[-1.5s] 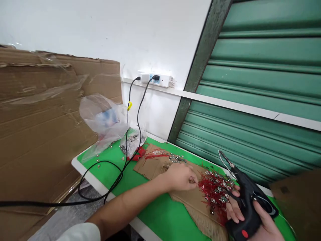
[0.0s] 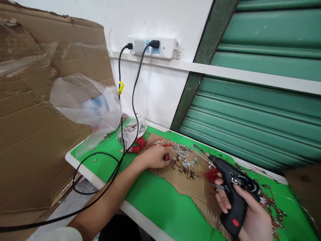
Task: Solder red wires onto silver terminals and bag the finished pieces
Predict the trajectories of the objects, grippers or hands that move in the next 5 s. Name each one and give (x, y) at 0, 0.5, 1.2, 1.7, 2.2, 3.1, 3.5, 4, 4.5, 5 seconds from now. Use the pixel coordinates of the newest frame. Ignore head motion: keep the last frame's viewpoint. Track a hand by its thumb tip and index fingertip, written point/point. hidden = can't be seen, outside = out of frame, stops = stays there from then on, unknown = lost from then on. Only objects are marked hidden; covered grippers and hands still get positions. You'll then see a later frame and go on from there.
black soldering gun: (234, 187) (215, 185) (214, 184) (214, 184) (213, 184) (212, 184) (212, 184) (213, 184) (213, 185) (217, 185)
right hand: (232, 183)/(221, 175) (207, 181)/(199, 185) (205, 181)/(197, 187) (205, 181)/(197, 186) (203, 181)/(197, 187) (203, 181)/(199, 188) (204, 181)/(197, 186) (204, 181)/(196, 184) (204, 180)/(196, 185) (210, 180)/(202, 182)

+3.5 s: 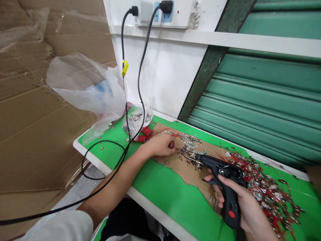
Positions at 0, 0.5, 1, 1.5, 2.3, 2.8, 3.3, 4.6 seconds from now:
black soldering gun: (226, 178) (226, 178) (227, 179) (232, 179) (239, 180) (244, 181) (246, 181) (250, 184)
right hand: (216, 174)/(207, 178) (217, 174)/(207, 177) (217, 173)/(207, 178) (225, 174)/(214, 175) (233, 176)/(222, 170) (237, 177)/(227, 170) (240, 177)/(229, 170) (244, 181)/(228, 172)

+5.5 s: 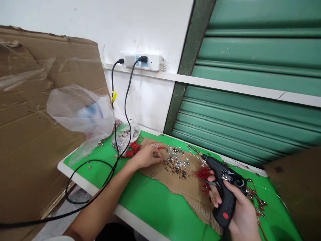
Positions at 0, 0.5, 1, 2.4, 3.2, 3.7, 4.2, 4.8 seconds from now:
black soldering gun: (225, 182) (280, 195) (263, 191) (237, 182) (236, 182) (235, 181) (233, 181) (224, 179)
red wire with silver terminal: (164, 159) (207, 185) hidden hidden hidden hidden hidden hidden
left hand: (163, 159)/(162, 161) (201, 184)/(202, 184) (189, 161)/(180, 166) (175, 165)/(176, 164) (174, 167)/(177, 167) (172, 164)/(173, 164) (159, 151)/(160, 149) (151, 149)/(151, 150)
right hand: (221, 180)/(214, 175) (284, 201)/(264, 184) (264, 193)/(253, 179) (234, 182)/(226, 171) (233, 182)/(225, 170) (234, 183)/(226, 170) (231, 182)/(224, 170) (222, 181)/(214, 174)

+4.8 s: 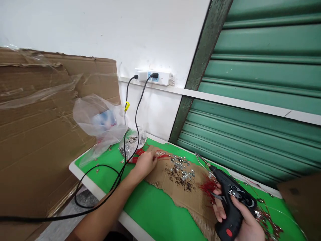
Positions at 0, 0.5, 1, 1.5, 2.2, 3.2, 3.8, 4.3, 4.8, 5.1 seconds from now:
black soldering gun: (231, 195) (224, 193) (220, 195) (218, 194) (210, 196) (204, 194) stops
red wire with silver terminal: hidden hidden (162, 157) (166, 167) (166, 168) (166, 170) stops
left hand: (156, 157)/(156, 159) (158, 158)/(159, 157) (162, 155)/(163, 155) (166, 169)/(168, 170) (164, 168)/(165, 169) (164, 170)/(163, 171) stops
right hand: (229, 196)/(220, 189) (221, 194)/(213, 183) (217, 195)/(209, 186) (214, 192)/(207, 186) (203, 192)/(197, 197) (196, 191)/(192, 199) (196, 193)/(193, 201) (196, 192)/(191, 199) stops

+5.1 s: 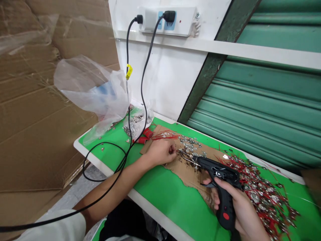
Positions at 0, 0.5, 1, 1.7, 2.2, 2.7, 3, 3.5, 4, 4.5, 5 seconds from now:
black soldering gun: (221, 180) (221, 180) (220, 180) (222, 179) (222, 178) (222, 179) (223, 178) (233, 180) (240, 182) (251, 186) (305, 205)
red wire with silver terminal: (177, 152) (177, 152) (177, 152) (177, 152) (177, 152) (177, 152) (177, 151) (178, 152) (178, 153) (178, 153) (211, 171)
left hand: (174, 151)/(173, 152) (174, 152)/(173, 152) (174, 152)/(173, 153) (175, 152)/(172, 152) (175, 152)/(172, 152) (175, 152)/(173, 153) (174, 152)/(173, 153) (174, 152)/(173, 153) (175, 152)/(173, 153) (175, 152)/(174, 153) (205, 169)/(203, 169)
right hand: (214, 176)/(204, 181) (212, 177)/(205, 184) (211, 176)/(207, 187) (212, 175)/(206, 183) (213, 174)/(212, 186) (214, 175)/(203, 179) (214, 175)/(203, 180) (225, 176)/(214, 173) (234, 179)/(222, 171) (247, 184)/(230, 173) (307, 211)/(278, 186)

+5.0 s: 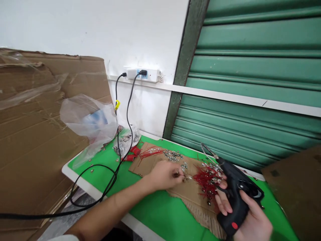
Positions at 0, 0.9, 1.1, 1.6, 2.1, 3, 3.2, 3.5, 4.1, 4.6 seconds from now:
black soldering gun: (239, 188) (237, 187) (234, 186) (230, 186) (229, 184) (218, 183) (215, 183) (210, 182) (204, 182) (196, 183)
small silver terminal: hidden (179, 172) (176, 171) (177, 169) (166, 160) hidden hidden hidden hidden hidden
short red wire: hidden hidden hidden hidden hidden (158, 152) (158, 153) (158, 154) (159, 155) (159, 163)
left hand: (182, 176)/(182, 177) (179, 174)/(178, 171) (177, 172)/(176, 171) (176, 172)/(176, 170) (163, 162)/(162, 163) (157, 153)/(156, 154) (157, 152)/(155, 153) (156, 153)/(155, 154) (158, 155)/(157, 156) (155, 164)/(155, 166)
right hand: (238, 192)/(226, 179) (236, 187)/(228, 177) (234, 187)/(226, 176) (230, 188)/(220, 177) (229, 187)/(219, 177) (216, 184)/(211, 177) (211, 183)/(206, 173) (205, 182)/(200, 174) (199, 182)/(193, 183) (190, 180)/(185, 187)

